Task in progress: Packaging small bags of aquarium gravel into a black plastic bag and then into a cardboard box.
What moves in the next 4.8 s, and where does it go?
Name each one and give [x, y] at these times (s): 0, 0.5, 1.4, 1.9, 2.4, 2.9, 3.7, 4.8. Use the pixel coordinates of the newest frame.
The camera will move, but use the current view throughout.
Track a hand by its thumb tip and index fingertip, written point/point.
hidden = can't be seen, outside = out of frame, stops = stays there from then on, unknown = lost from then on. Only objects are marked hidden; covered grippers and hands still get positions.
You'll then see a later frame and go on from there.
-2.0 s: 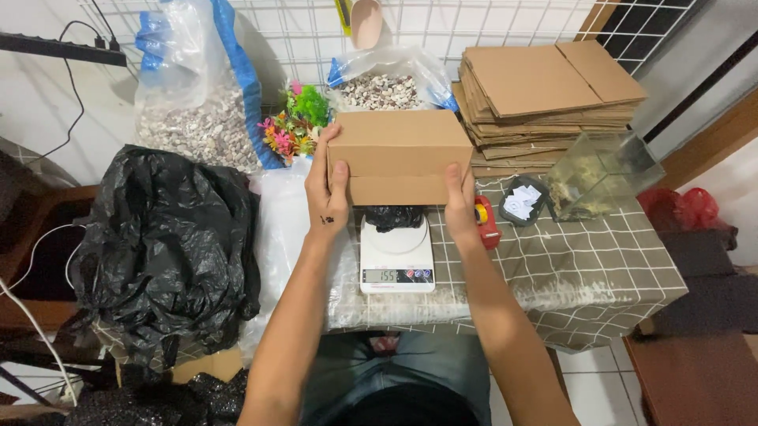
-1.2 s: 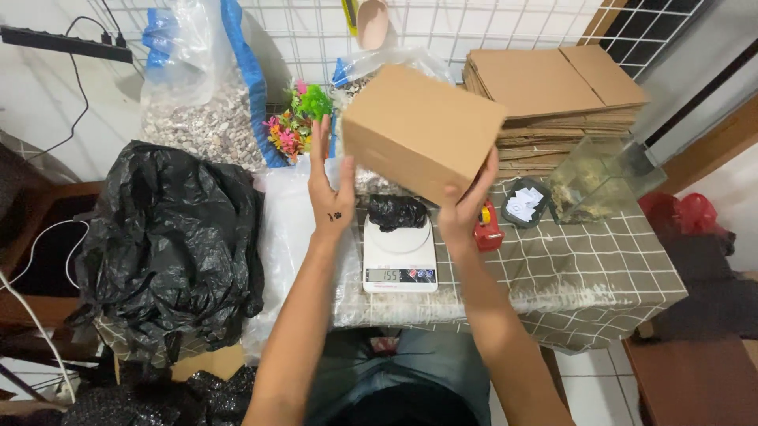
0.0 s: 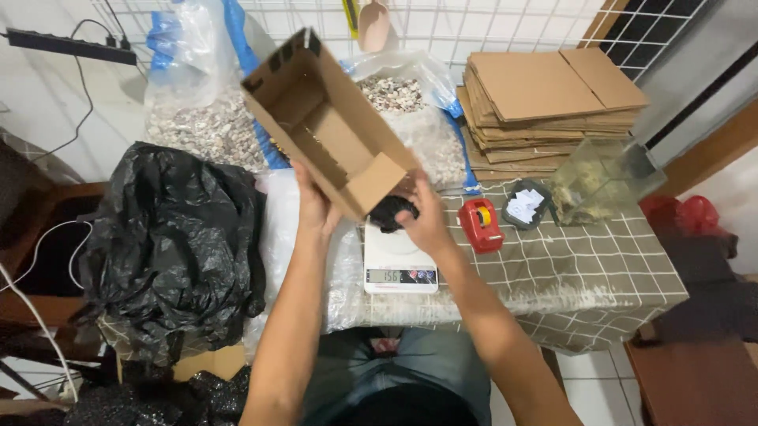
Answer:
small brown cardboard box with black lettering: [332, 124] [425, 129] [400, 247] [391, 255] [374, 212] [386, 218] [395, 234] [384, 244]
left hand: [291, 156]/[333, 138] [376, 149]/[344, 115] [313, 211]/[335, 187] [344, 243]/[323, 243] [336, 245]/[320, 225] [372, 264]/[348, 221] [372, 259]/[350, 198] [363, 200]/[362, 179]
right hand: [394, 221]/[409, 164] [439, 194]/[467, 173] [458, 231]/[467, 181] [463, 198]/[437, 173] [418, 245]/[433, 169] [414, 219]/[424, 186] [391, 244]/[424, 197] [400, 200]/[407, 168]

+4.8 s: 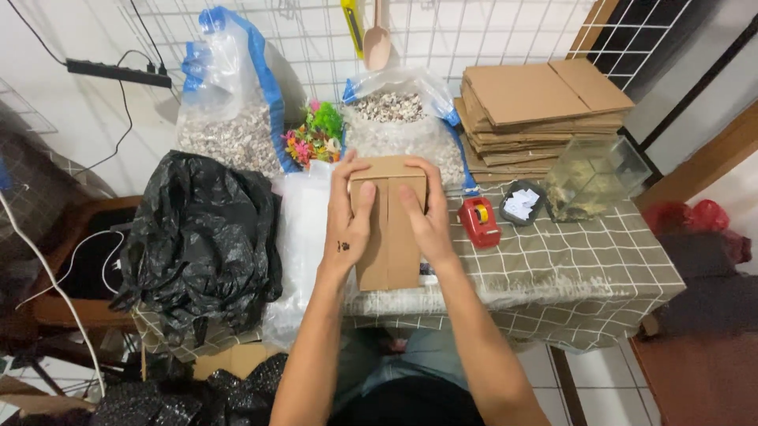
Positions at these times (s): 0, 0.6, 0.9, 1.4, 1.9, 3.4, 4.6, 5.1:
small brown cardboard box with black lettering: [388, 222] [398, 212] [387, 206] [396, 185] [395, 176] [399, 170] [382, 173] [380, 173]
left hand: [369, 180]/[369, 165] [387, 221]/[364, 189] [380, 210]/[350, 182] [380, 216]/[359, 188] [416, 262]/[353, 191] [379, 227]/[359, 195] [363, 232]/[381, 233] [379, 238]/[382, 225]
right hand: [402, 185]/[408, 158] [430, 161]/[430, 144] [394, 202]/[422, 171] [405, 202]/[437, 165] [427, 218]/[439, 174] [434, 207]/[445, 180] [408, 177]/[395, 158] [394, 193]/[383, 165]

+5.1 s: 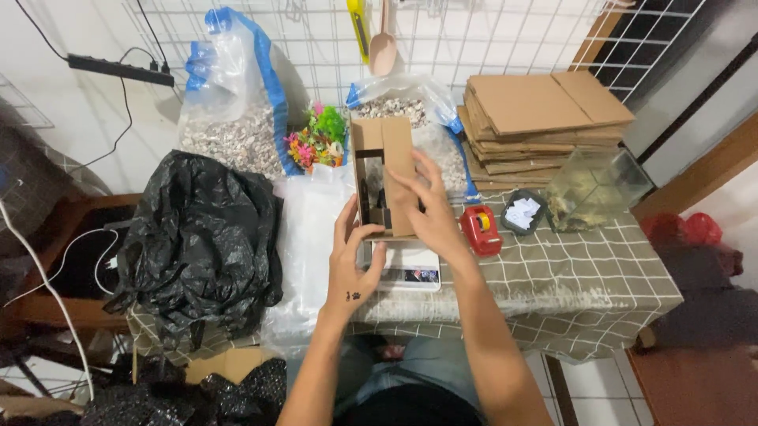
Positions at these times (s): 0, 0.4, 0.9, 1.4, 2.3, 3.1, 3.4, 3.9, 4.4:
small brown cardboard box with black lettering: [384, 178] [383, 177] [388, 179] [386, 186] [394, 223] [397, 224] [400, 222] [396, 220] [384, 224]
left hand: [381, 243]/[384, 230] [376, 237]/[370, 220] [376, 232]/[369, 223] [345, 226]/[349, 191] [402, 231]/[355, 177] [397, 205]/[400, 148] [397, 191]/[402, 142] [383, 186]/[392, 140] [357, 202]/[372, 157]
right hand: [396, 198]/[386, 170] [393, 252]/[389, 190] [390, 216]/[393, 191] [396, 220]/[420, 185] [414, 185]/[414, 154] [396, 198]/[406, 155] [404, 187]/[403, 156] [391, 188]/[397, 157] [374, 184]/[379, 160]

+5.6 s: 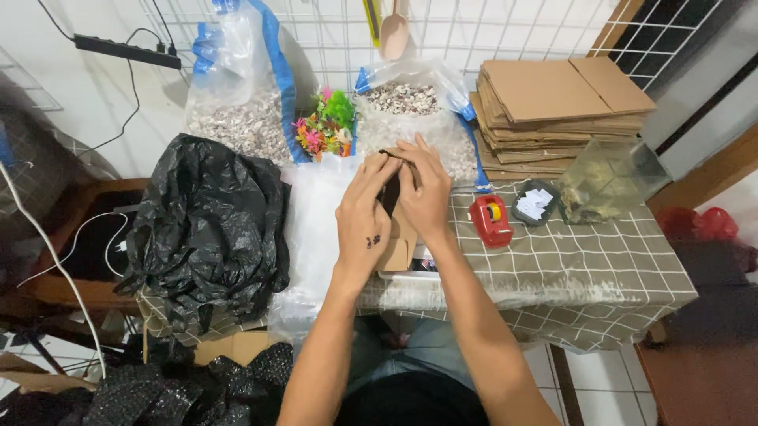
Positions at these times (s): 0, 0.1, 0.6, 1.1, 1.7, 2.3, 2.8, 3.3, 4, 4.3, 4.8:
small brown cardboard box with black lettering: [394, 215] [395, 216] [395, 216] [396, 215] [389, 211] [392, 221] [361, 177] [425, 194] [414, 204] stops
left hand: [373, 198]/[403, 154] [374, 196]/[403, 155] [375, 194]/[396, 158] [380, 195]/[397, 160] [389, 191]/[388, 162] [374, 175]/[358, 144] [302, 191]/[272, 188] [379, 208]/[351, 163] [347, 197]/[347, 172] [356, 203]/[347, 170] [391, 217]/[369, 183]
right hand: [401, 162]/[393, 156] [403, 163]/[394, 157] [400, 163]/[393, 157] [402, 162]/[394, 155] [399, 166]/[391, 160] [391, 189]/[386, 171] [411, 241]/[445, 174] [482, 182]/[490, 157] [472, 191]/[477, 169] [469, 189]/[476, 170] [433, 205]/[470, 164]

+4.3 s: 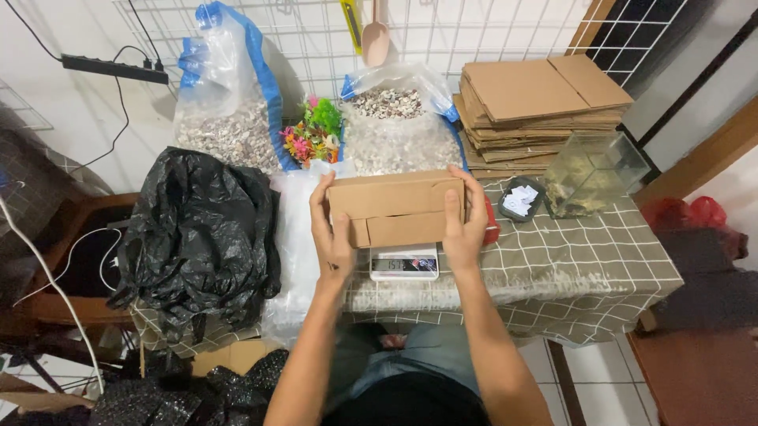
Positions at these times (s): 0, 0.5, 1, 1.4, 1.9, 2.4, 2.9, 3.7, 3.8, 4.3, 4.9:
small brown cardboard box with black lettering: [396, 208] [397, 211] [393, 211] [391, 213] [394, 214] [376, 185] [396, 204] [399, 210] [399, 211] [397, 213] [394, 215]
left hand: [340, 209]/[329, 177] [375, 222]/[352, 189] [347, 207]/[332, 185] [332, 213]/[331, 191] [336, 199]/[316, 172] [336, 214]/[289, 165] [345, 235]/[352, 241] [374, 235]/[352, 185] [375, 238]/[356, 189] [378, 239]/[355, 191] [378, 250]/[345, 177]
right hand: [450, 191]/[455, 173] [416, 208]/[450, 167] [426, 199]/[447, 170] [430, 203]/[445, 172] [460, 185]/[463, 153] [436, 221]/[453, 153] [459, 187]/[450, 178] [461, 210]/[466, 188] [466, 207]/[471, 183] [373, 219]/[373, 177] [362, 170]/[373, 169]

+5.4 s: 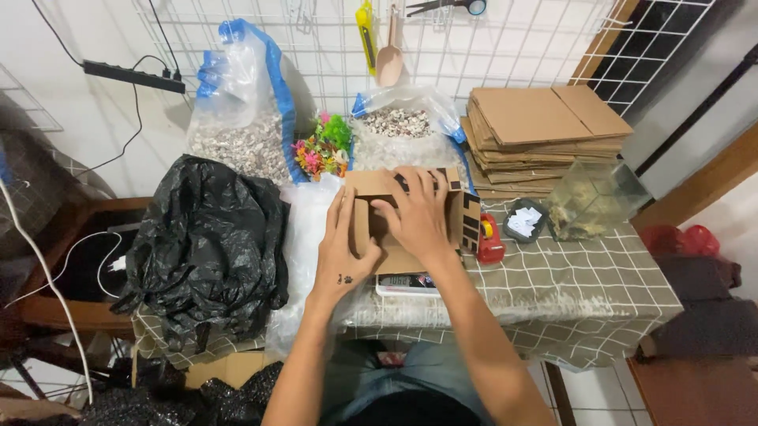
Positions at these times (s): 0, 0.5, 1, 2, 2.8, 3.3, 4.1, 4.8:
small brown cardboard box with black lettering: [409, 220] [398, 221] [405, 222] [409, 227] [402, 226] [337, 183] [409, 220] [435, 236]
left hand: [372, 243]/[352, 184] [325, 223]/[303, 203] [361, 200]/[335, 160] [349, 193]/[359, 182] [341, 190]/[349, 178] [273, 185]/[284, 187] [330, 204]/[340, 186] [366, 210]/[372, 191]
right hand: [373, 201]/[382, 175] [376, 207]/[386, 174] [376, 205]/[386, 177] [425, 215]/[475, 169] [418, 256]/[461, 180] [409, 202]/[413, 185] [518, 223]/[526, 211] [521, 225]/[521, 221]

